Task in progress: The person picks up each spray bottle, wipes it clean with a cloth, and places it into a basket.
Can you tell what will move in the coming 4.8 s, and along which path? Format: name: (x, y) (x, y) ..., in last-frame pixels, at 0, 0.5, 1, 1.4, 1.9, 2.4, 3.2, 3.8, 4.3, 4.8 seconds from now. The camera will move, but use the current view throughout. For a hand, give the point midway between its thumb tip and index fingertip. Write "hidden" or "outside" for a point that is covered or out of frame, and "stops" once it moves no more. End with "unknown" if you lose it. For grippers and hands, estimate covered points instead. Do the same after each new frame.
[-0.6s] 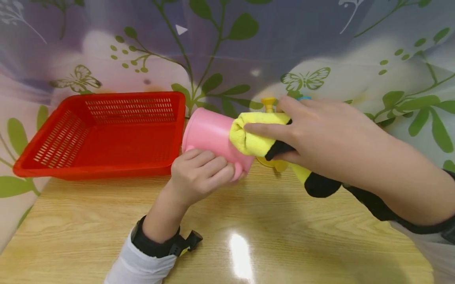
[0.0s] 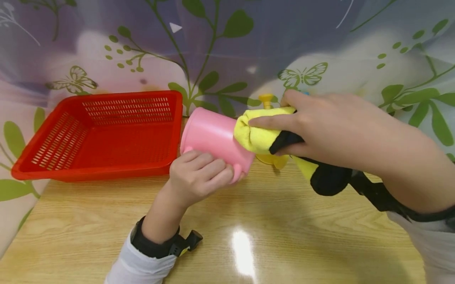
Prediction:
pink watering can: (218, 140) (222, 145) (220, 149) (219, 149) (221, 148) (222, 146) (225, 146) (228, 150) (228, 154) (230, 157)
yellow and black cloth: (281, 138) (252, 125) (218, 117) (221, 117) (253, 125) (282, 132) (294, 133) (261, 126) (236, 121) (241, 121)
left hand: (233, 165) (237, 169) (238, 171) (237, 171) (235, 169) (235, 168) (235, 171) (241, 175) (243, 177) (245, 180)
right hand: (265, 143) (238, 131) (205, 116) (208, 118) (234, 126) (259, 133) (268, 133) (238, 125) (216, 117) (221, 118)

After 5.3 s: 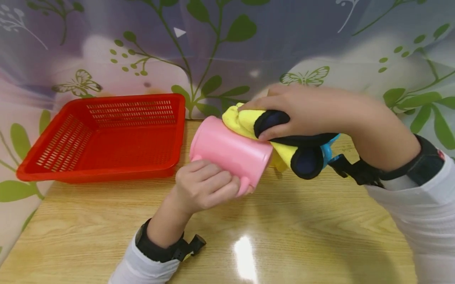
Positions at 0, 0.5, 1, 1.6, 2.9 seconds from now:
yellow and black cloth: (274, 130) (301, 136) (309, 138) (282, 131) hidden
right hand: (249, 128) (273, 135) (282, 135) (253, 126) unknown

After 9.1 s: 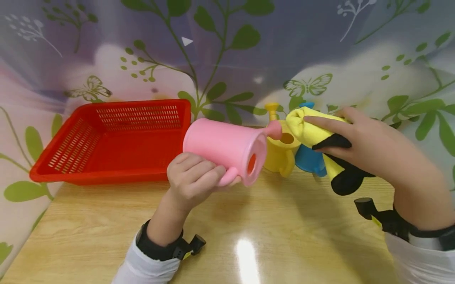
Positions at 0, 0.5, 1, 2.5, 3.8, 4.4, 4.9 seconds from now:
pink watering can: (225, 148) (215, 144) (166, 128) hidden (92, 147) stops
yellow and black cloth: (328, 147) (338, 153) (347, 160) (358, 162) (355, 165) (354, 166) (358, 166)
left hand: (231, 171) (207, 157) (144, 131) unknown
right hand: (309, 138) (324, 141) (334, 146) (345, 148) stops

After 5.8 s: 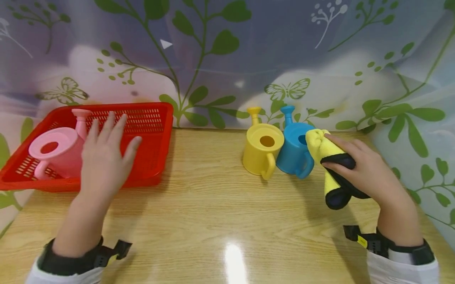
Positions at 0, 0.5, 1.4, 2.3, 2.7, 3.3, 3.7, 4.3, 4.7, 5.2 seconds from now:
yellow and black cloth: (336, 166) (334, 166) (332, 166) (324, 170) (317, 170) (309, 172) (301, 173) (272, 196) (270, 203) (264, 198)
yellow watering can: (263, 149) (263, 149) (262, 147) (257, 154) (244, 149) (236, 153) (238, 156) (233, 154) (234, 153) (236, 150)
left hand: (137, 129) (230, 161) (272, 170) (251, 153) (236, 147) (220, 147) (220, 150) (217, 149) (220, 150) (224, 152)
right hand: (322, 151) (321, 151) (320, 151) (309, 155) (303, 155) (296, 158) (290, 162) (263, 191) (264, 202) (256, 195)

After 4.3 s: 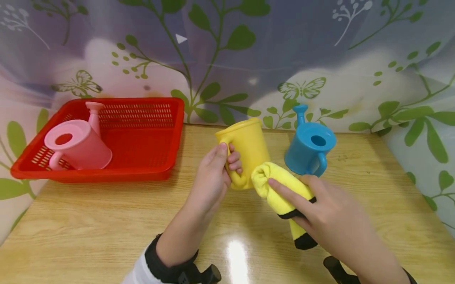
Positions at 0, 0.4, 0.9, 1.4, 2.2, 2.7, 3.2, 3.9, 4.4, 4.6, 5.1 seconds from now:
yellow and black cloth: (286, 197) (283, 204) (276, 199) (274, 185) (273, 153) (275, 156) (279, 167) (285, 197) (290, 199) (285, 190) (277, 159)
yellow watering can: (246, 152) (247, 152) (249, 149) (246, 147) (250, 162) (250, 161) (249, 158) (242, 146) (244, 147) (245, 148) (244, 155)
left hand: (231, 147) (233, 148) (237, 150) (237, 151) (241, 153) (239, 153) (236, 149) (220, 142) (221, 143) (224, 145) (228, 146)
right hand: (277, 191) (277, 203) (269, 195) (267, 179) (264, 143) (266, 145) (269, 160) (272, 190) (275, 190) (271, 180) (263, 149)

